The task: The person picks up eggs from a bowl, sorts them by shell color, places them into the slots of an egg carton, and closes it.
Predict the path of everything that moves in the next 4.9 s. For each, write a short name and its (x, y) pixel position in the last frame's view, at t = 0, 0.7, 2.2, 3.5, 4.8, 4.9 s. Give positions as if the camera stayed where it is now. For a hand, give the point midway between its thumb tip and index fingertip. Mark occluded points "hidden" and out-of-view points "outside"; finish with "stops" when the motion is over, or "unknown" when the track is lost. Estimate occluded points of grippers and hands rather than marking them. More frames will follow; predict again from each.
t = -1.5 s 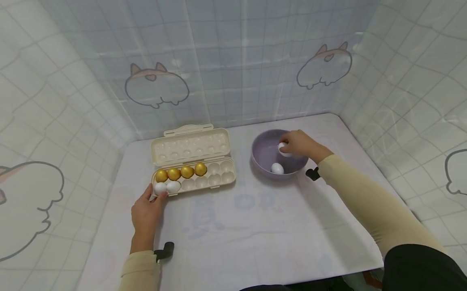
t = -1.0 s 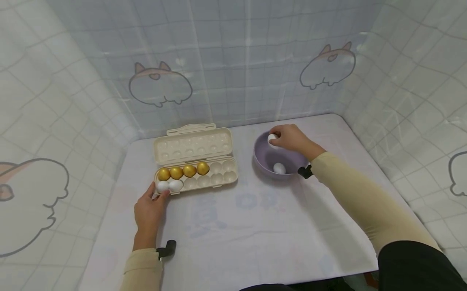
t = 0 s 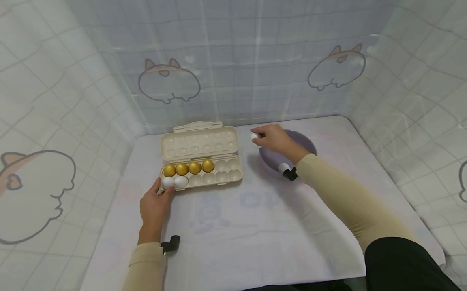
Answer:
white egg: (256, 137) (233, 146) (196, 171) (195, 178) stops
right hand: (246, 135) (222, 144) (184, 171) (198, 161) (277, 154) (276, 156)

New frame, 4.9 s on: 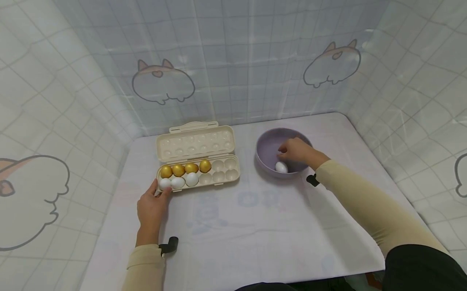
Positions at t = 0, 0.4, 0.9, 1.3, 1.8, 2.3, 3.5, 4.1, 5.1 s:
white egg: (281, 167) (281, 167) (282, 167) (283, 168) (281, 162) (270, 147) (231, 150) (214, 163) (203, 172)
right hand: (273, 155) (270, 157) (271, 167) (274, 170) (271, 161) (259, 145) (221, 149) (202, 163) (192, 172)

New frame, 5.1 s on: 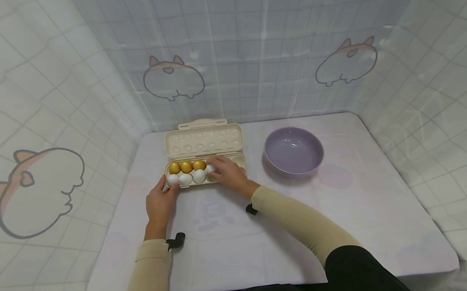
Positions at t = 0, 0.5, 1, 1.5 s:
right hand: (200, 169) (202, 174) (205, 168) (224, 130)

